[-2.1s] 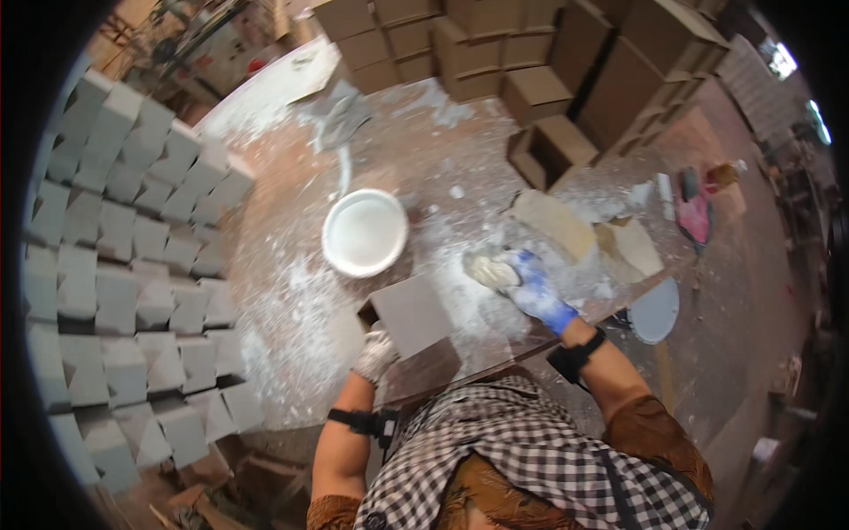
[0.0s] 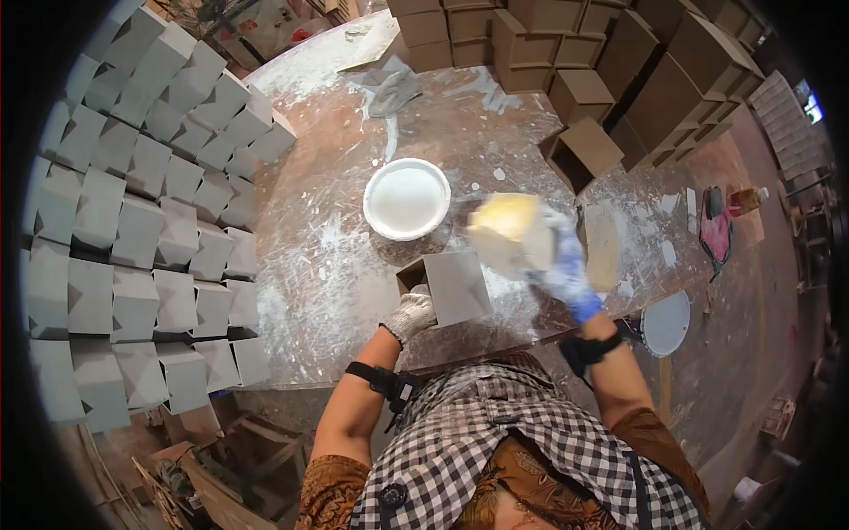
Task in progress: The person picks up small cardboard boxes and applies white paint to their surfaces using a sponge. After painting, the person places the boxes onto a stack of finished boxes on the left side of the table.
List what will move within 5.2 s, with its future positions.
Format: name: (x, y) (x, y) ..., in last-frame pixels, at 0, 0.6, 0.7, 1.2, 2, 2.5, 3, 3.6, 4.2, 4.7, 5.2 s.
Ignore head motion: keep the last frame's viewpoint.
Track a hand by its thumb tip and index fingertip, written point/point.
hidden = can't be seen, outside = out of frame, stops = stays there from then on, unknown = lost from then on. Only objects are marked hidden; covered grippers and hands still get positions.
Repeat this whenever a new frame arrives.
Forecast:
white-painted open box: (446, 288) (448, 285) (442, 286) (447, 285) (461, 313) (453, 287) (456, 286) (454, 288) (452, 297) (456, 298) (459, 279)
yellow sponge with white paint stains: (509, 233) (485, 345) (499, 272) (495, 334) (468, 277) (490, 351) (471, 351) (493, 353) (468, 258) (464, 250) (513, 317)
left hand: (448, 310)/(446, 298) (446, 315)/(443, 302) (447, 313)/(446, 299) (448, 313)/(442, 300) (444, 302)/(448, 291) (455, 299)/(458, 292) (461, 305)/(463, 291) (455, 311)/(455, 301) (459, 314)/(457, 302) (460, 306)/(467, 296) (447, 317)/(452, 309)
right hand: (534, 258)/(559, 215) (506, 331)/(499, 295) (510, 296)/(518, 249) (511, 336)/(510, 297) (494, 291)/(491, 254) (507, 347)/(496, 307) (493, 349)/(479, 329) (528, 343)/(518, 324) (487, 285)/(485, 250) (487, 278)/(490, 233) (522, 339)/(532, 303)

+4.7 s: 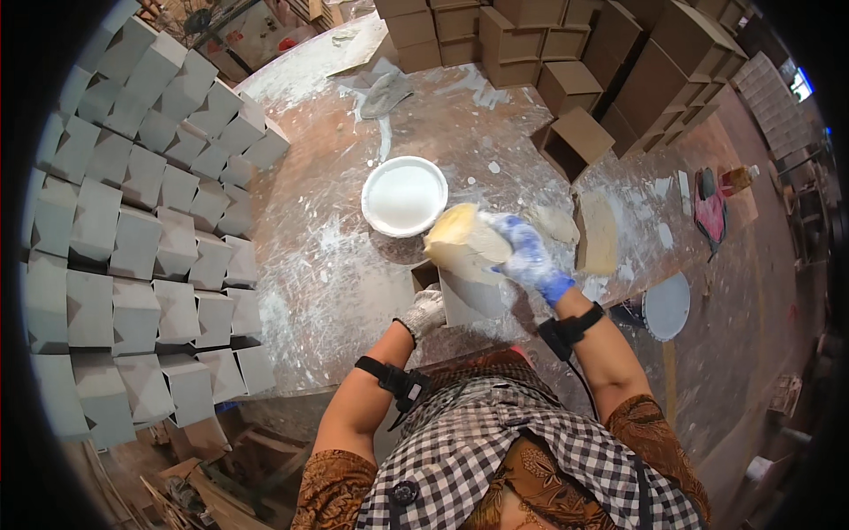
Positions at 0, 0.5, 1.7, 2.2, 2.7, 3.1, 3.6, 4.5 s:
white-painted open box: (459, 293) (461, 273) (472, 283) (478, 268) (482, 265) (481, 272) (466, 192) hidden
yellow sponge with white paint stains: (466, 241) (521, 302) (480, 249) (581, 319) (598, 302) (619, 276) (631, 246) (536, 227)
left hand: (463, 301)/(469, 290) (451, 312)/(455, 304) (476, 301)/(478, 291) (469, 292)/(474, 283) (503, 269)/(497, 259) (520, 282)/(492, 284) (508, 208)/(481, 221) unknown
right hand: (489, 269)/(490, 224) (529, 327)/(536, 289) (496, 288)/(501, 253) (563, 351)/(596, 310) (593, 322)/(617, 288) (622, 301)/(644, 263) (633, 275)/(649, 237) (507, 239)/(530, 196)

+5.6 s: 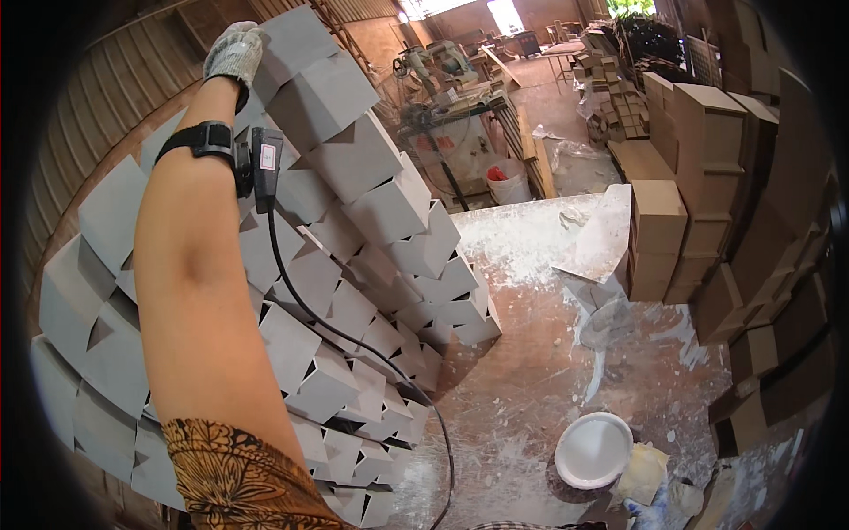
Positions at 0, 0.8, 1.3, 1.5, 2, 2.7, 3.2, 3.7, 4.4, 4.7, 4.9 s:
brown cardboard box: (739, 419) (739, 419) (739, 419) (739, 419) (739, 419) (676, 508) (562, 526) (557, 524) (553, 526) (549, 527) (546, 528)
paint-soaked wadded rag: (685, 498) (685, 498) (685, 498) (685, 498) (685, 498) (685, 475) (623, 511) (593, 509) (589, 506) (574, 515) (564, 525)
yellow sponge with white paint stains: (641, 473) (680, 488) (700, 512) (745, 497) (759, 486) stops
left hand: (253, 33)/(254, 24) (509, 480)/(518, 452) outside (638, 518)/(641, 513) (726, 463)/(724, 431) (662, 529)/(655, 510) (530, 520)/(540, 514) (536, 514)/(546, 508) (535, 515)/(546, 510) (534, 513)/(547, 507) (527, 512)/(540, 507)
right hand: (623, 505)/(657, 471) (656, 514)/(691, 484) outside/(729, 510) unknown

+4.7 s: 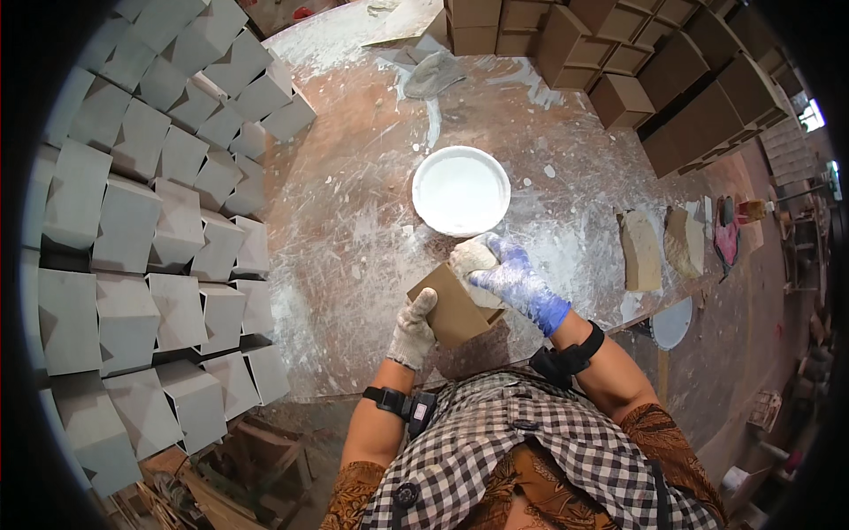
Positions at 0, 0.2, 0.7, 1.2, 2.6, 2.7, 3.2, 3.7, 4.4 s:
brown cardboard box: (455, 303) (453, 306) (455, 300) (450, 295) (470, 334) (469, 331) (455, 312) stops
paint-soaked wadded rag: (475, 269) (468, 282) (477, 269) (475, 322) (486, 358) (489, 334) (455, 305) (491, 343) (458, 341)
left hand: (427, 291)/(440, 283) (419, 294)/(432, 285) (415, 291)/(427, 283) (412, 289)/(424, 282) (416, 305)/(428, 299) (416, 303)/(427, 299) (408, 280)/(421, 279) (416, 277)/(422, 275) (418, 269)/(428, 271)
right hand: (470, 274)/(469, 247) (473, 297)/(458, 268) (478, 280)/(472, 248) (491, 326)/(464, 320) (486, 360)/(480, 358) (491, 337)/(481, 329) (453, 319)/(447, 296) (505, 349)/(479, 343) (472, 350)/(447, 338)

